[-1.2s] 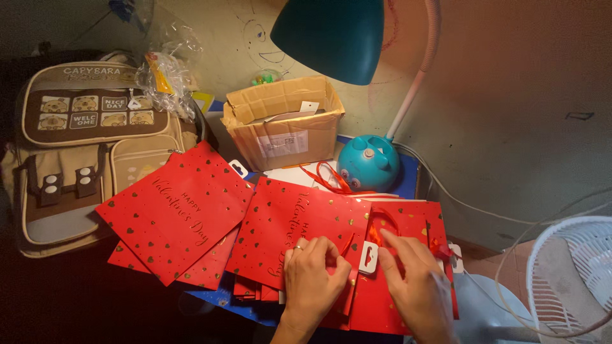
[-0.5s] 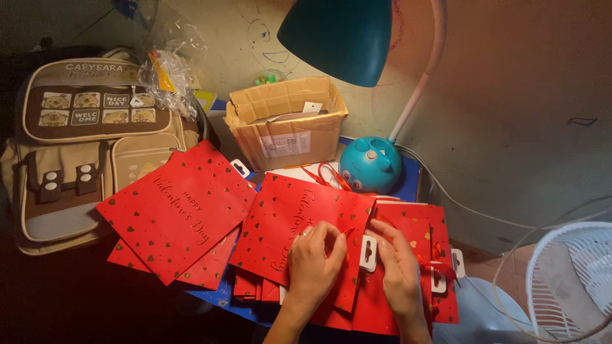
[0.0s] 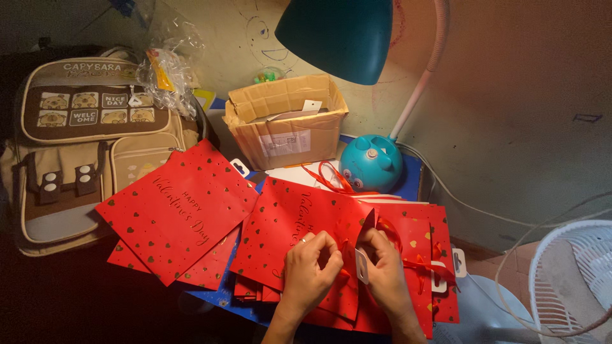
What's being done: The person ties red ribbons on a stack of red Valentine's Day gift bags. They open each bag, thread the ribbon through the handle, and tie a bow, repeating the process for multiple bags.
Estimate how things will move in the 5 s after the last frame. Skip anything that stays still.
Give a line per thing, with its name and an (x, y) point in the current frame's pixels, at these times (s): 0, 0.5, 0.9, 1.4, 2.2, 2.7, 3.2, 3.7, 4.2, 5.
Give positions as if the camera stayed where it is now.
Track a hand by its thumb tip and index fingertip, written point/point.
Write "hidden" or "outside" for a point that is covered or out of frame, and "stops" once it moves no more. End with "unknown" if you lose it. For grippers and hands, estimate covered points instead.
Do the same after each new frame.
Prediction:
red ribbon: (344, 254) (347, 249) (344, 258) (339, 248) (332, 244) (343, 243) (345, 241) (343, 235) (335, 238) (349, 227)
left hand: (337, 252)/(330, 257) (351, 249)/(340, 248) (344, 245)/(339, 248) (333, 239)/(333, 243) (327, 230)/(330, 230) (348, 236)/(345, 233) (360, 242)/(352, 232) (355, 242)/(345, 221) (331, 224)/(330, 225) (355, 242)/(346, 230)
right hand: (355, 250)/(358, 251) (352, 250)/(355, 249) (359, 248)/(355, 251) (368, 242)/(362, 245) (366, 246)/(361, 244) stops

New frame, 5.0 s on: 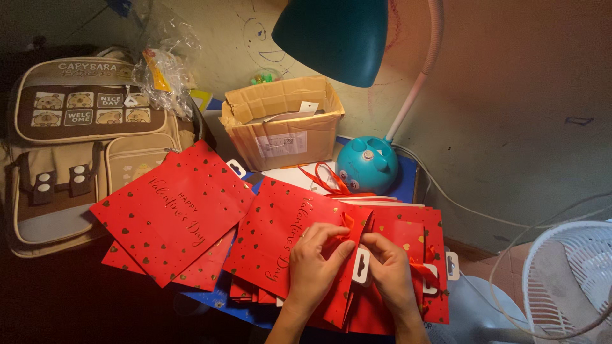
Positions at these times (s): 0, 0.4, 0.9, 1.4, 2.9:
red ribbon: (345, 228) (336, 230) (334, 223) (333, 223) (282, 230)
left hand: (351, 243)/(342, 231) (339, 233)/(331, 227) (352, 243)/(348, 233) (345, 240)/(344, 236) (348, 283)/(338, 273)

